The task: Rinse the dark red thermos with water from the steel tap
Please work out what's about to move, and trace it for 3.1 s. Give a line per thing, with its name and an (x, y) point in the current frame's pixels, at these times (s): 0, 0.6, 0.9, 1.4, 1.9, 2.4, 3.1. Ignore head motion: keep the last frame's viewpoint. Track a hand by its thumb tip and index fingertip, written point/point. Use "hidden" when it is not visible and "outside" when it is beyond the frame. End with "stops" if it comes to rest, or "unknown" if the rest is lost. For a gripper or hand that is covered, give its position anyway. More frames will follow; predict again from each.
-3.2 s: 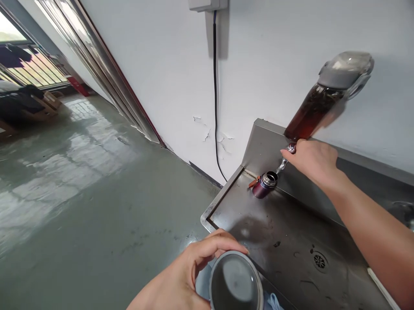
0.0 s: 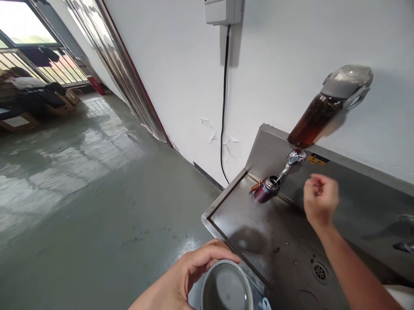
dark red thermos: (266, 190) (266, 190) (267, 188) (324, 258) (358, 266) (302, 210) (280, 193)
dark red cup lid with grey interior: hidden (223, 293) (227, 291) (238, 295) outside outside outside
right hand: (306, 179)/(307, 176) (290, 186)/(295, 183) (261, 187)/(268, 184) (307, 247)/(315, 248) (330, 248)/(338, 247) (288, 202)/(301, 202) (272, 192)/(281, 188)

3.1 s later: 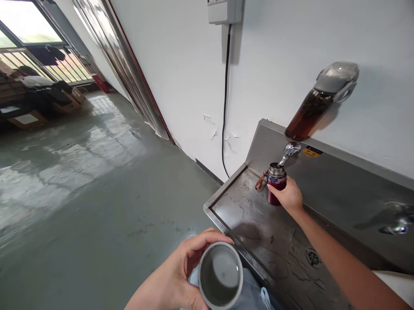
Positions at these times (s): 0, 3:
dark red thermos: (276, 184) (264, 185)
right hand: (269, 184)/(278, 181) (284, 149)/(296, 154)

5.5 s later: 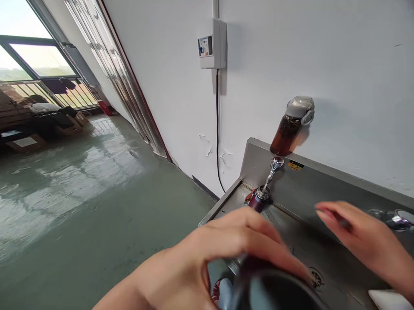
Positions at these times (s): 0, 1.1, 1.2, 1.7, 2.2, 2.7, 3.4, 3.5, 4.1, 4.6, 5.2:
dark red thermos: (259, 201) (259, 201) (259, 201) (260, 199) (269, 215) (301, 269) (296, 263) (296, 263) (296, 263) (296, 263) (292, 267)
dark red cup lid with grey interior: (275, 288) (180, 243) (182, 240) (180, 232) (225, 228) (262, 224) (287, 220) (291, 220) (252, 241) (248, 233) (285, 283)
white and blue thermos stopper: hidden hidden hidden hidden outside outside outside outside (333, 267) (310, 262) (311, 262)
left hand: outside/(262, 248) (166, 263)/(188, 228) (168, 256)/(188, 226) (174, 243)/(185, 220) unknown
right hand: (320, 213)/(318, 213) (270, 159)/(282, 166) (280, 170)/(287, 171) (254, 198)/(267, 196) (263, 213)/(273, 212) (291, 267)/(310, 265) outside outside (331, 276)/(328, 256) (311, 272)/(309, 251) (321, 270)/(308, 259)

